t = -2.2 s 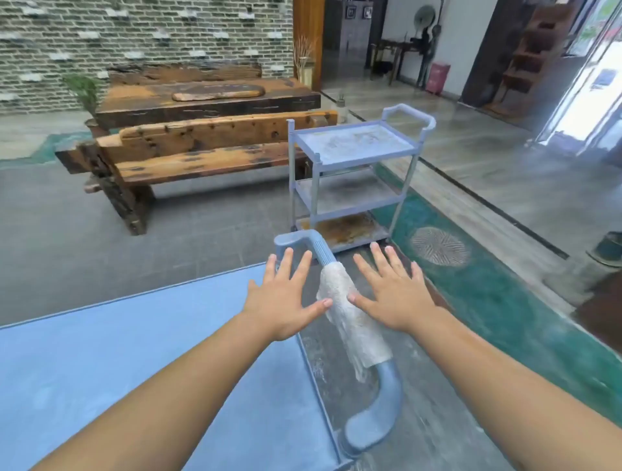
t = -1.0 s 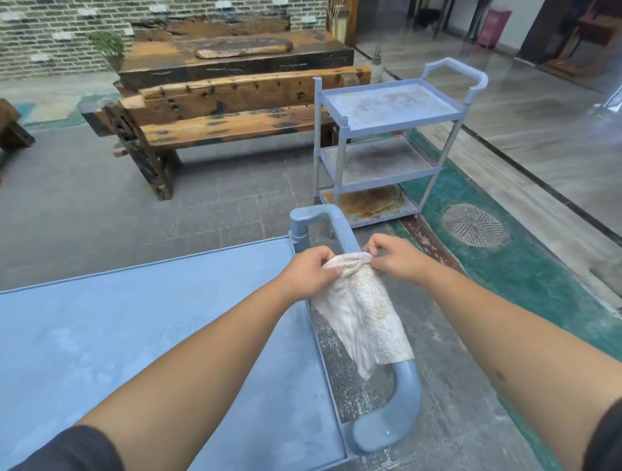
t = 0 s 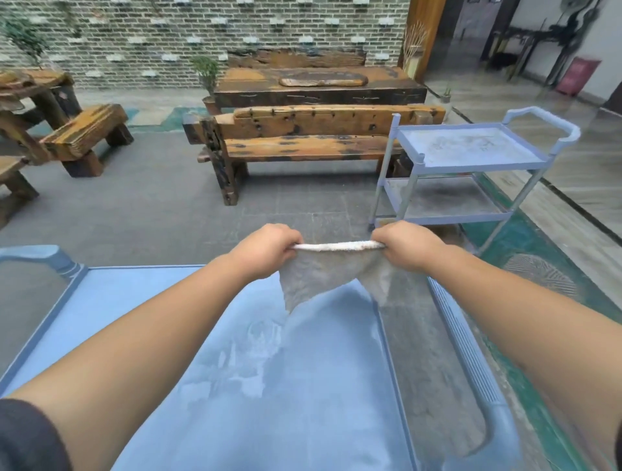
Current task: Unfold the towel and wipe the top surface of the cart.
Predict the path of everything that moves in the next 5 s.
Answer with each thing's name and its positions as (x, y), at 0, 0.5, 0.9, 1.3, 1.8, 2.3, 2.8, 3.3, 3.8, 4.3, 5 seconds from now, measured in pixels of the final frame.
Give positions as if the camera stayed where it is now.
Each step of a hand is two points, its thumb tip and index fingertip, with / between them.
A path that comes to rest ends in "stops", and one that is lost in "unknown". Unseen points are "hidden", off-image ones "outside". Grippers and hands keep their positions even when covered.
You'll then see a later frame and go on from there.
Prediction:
white towel: (335, 269) (314, 294) (316, 311) (317, 311) (316, 327) (323, 392) (323, 398) (284, 386) (283, 387) (328, 404) (255, 411)
left hand: (291, 250)/(296, 249) (269, 320)/(274, 316) (271, 306)/(274, 288) (263, 289)/(262, 271) (264, 290)/(260, 271) (267, 293)/(260, 273) (220, 445)/(214, 399) (227, 454)/(211, 399) (233, 454)/(207, 394) (231, 455)/(207, 394) (138, 466)/(147, 403)
right hand: (391, 245)/(385, 249) (361, 314)/(351, 315) (307, 309)/(323, 286) (282, 301)/(310, 279) (281, 322)/(308, 298) (282, 391)/(311, 357) (284, 401)/(310, 358) (238, 389)/(270, 351) (258, 392)/(283, 351) (288, 395)/(318, 361) (225, 414)/(255, 370)

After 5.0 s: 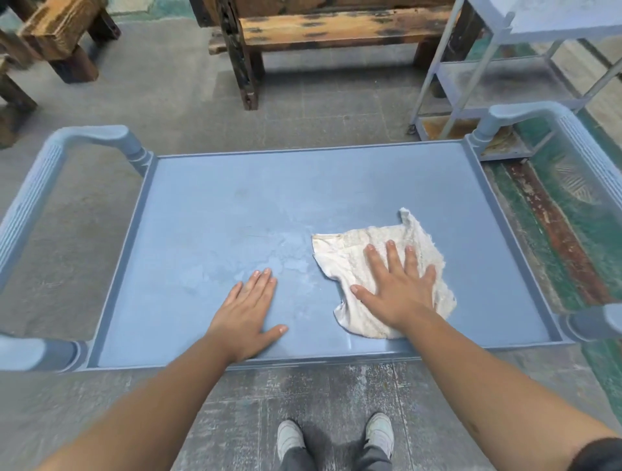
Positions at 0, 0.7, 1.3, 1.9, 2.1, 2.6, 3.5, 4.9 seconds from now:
white towel: (384, 278) (337, 255) (339, 180) (334, 289) (335, 296) (336, 214) (274, 181) (245, 299)
left hand: (283, 323)/(272, 275) (286, 328)/(272, 275) (287, 335)/(269, 288) (287, 326)/(270, 273) (288, 331)/(270, 271) (289, 342)/(270, 291) (265, 305)/(267, 289) (185, 293)/(155, 266)
right hand: (354, 281)/(372, 245) (294, 268)/(311, 231) (300, 181)/(318, 158) (292, 305)/(312, 262) (292, 316)/(314, 269) (301, 213)/(321, 187) (233, 188)/(248, 161) (196, 332)/(216, 282)

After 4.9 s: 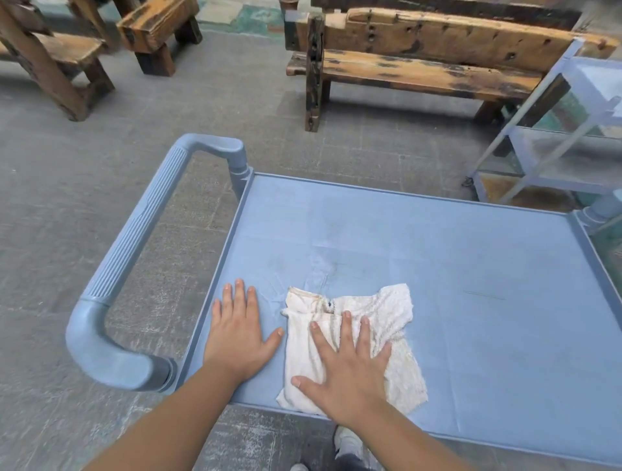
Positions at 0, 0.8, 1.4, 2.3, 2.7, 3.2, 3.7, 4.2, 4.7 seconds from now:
white towel: (350, 350) (341, 206) (310, 260) (285, 327) (252, 334) (274, 246) (285, 203) (249, 322) (262, 300)
left hand: (280, 326)/(249, 287) (284, 328)/(250, 292) (273, 316)/(249, 284) (142, 261)/(135, 235) (160, 286)/(146, 233) (166, 295)/(149, 238) (170, 286)/(152, 237) (168, 288)/(148, 235) (174, 297)/(150, 233)
right hand: (295, 376)/(318, 322) (300, 205)/(319, 184) (272, 268)/(279, 241) (234, 340)/(249, 300) (200, 349)/(208, 310) (230, 247)/(243, 221) (247, 202)/(257, 181) (200, 331)/(218, 294) (217, 296)/(233, 264)

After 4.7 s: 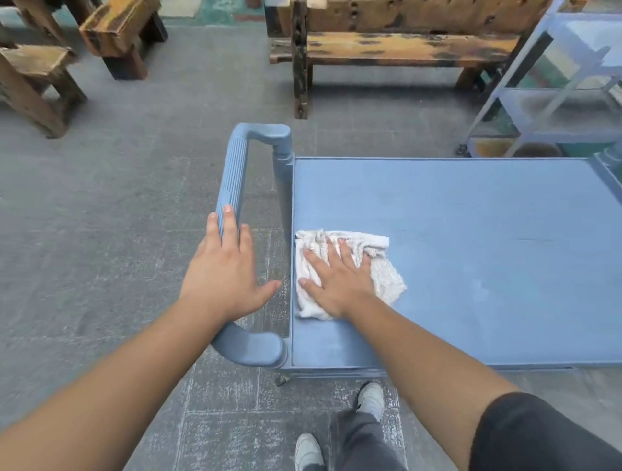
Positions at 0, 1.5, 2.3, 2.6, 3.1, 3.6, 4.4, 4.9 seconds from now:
white towel: (345, 274) (511, 298) (597, 299) (546, 282) (511, 256) outside (512, 223) (535, 261)
left hand: (281, 279)/(240, 223) (259, 277)/(233, 232) (448, 315)/(428, 284) (450, 316)/(431, 287) (451, 314)/(429, 286) (450, 314)/(430, 287) (448, 314)/(430, 286) (449, 312)/(428, 282)
right hand: (303, 277)/(307, 246) (480, 313)/(486, 274) (557, 306)/(564, 272) (497, 284)/(501, 253) (483, 263)/(478, 236) (590, 251)/(595, 234) (484, 227)/(483, 204) (495, 263)/(497, 235)

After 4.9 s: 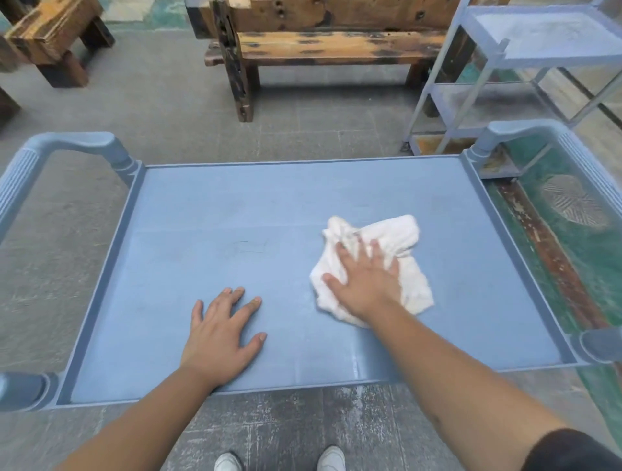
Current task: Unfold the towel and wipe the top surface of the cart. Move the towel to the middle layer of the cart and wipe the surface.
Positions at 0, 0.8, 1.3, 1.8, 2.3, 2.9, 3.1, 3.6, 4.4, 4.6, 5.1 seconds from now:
white towel: (370, 270) (329, 304) (341, 310) (337, 322) (336, 317) (327, 346) (293, 396) outside (233, 378) (233, 370) (213, 377)
left hand: (261, 333)/(256, 299) (278, 307)/(267, 286) (281, 312)/(268, 288) (283, 330)/(294, 301) (274, 318)/(279, 304) (243, 330)/(239, 332) (200, 362)/(195, 365) outside (188, 374)/(193, 371) (186, 365)/(188, 350) (217, 380)/(194, 350)
right hand: (327, 274)/(340, 243) (357, 298)/(378, 274) (408, 317)/(411, 295) (375, 339)/(375, 287) (385, 321)/(379, 313) (394, 321)/(400, 298) (358, 392)/(359, 344) outside (262, 372)/(262, 367) (261, 362)/(265, 365) (210, 386)/(201, 364)

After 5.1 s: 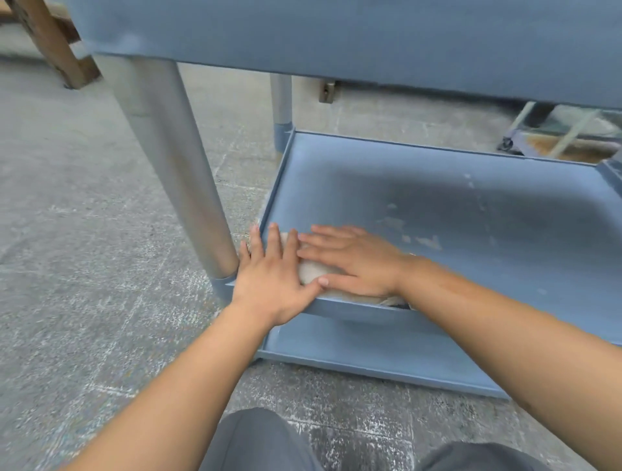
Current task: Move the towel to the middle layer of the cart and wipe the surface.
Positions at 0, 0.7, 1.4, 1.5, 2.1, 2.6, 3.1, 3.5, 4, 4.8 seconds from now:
white towel: (316, 272) (365, 253) (384, 253) (373, 265) (322, 173) (321, 171) (368, 173) (361, 181) (391, 209) (368, 244)
left hand: (326, 275)/(287, 232) (318, 280)/(272, 229) (345, 270)/(296, 218) (347, 273)/(298, 215) (346, 285)/(324, 227) (338, 233)/(320, 199) (340, 234)/(322, 201) (339, 233)/(322, 201) (344, 234)/(325, 203) (329, 227)/(326, 204)
right hand: (316, 278)/(299, 247) (346, 245)/(337, 219) (358, 254)/(342, 231) (333, 273)/(310, 253) (310, 156)/(304, 149) (304, 160)/(295, 145) (354, 156)/(356, 143) (340, 166)/(350, 149) (376, 193)/(378, 183) (353, 238)/(362, 213)

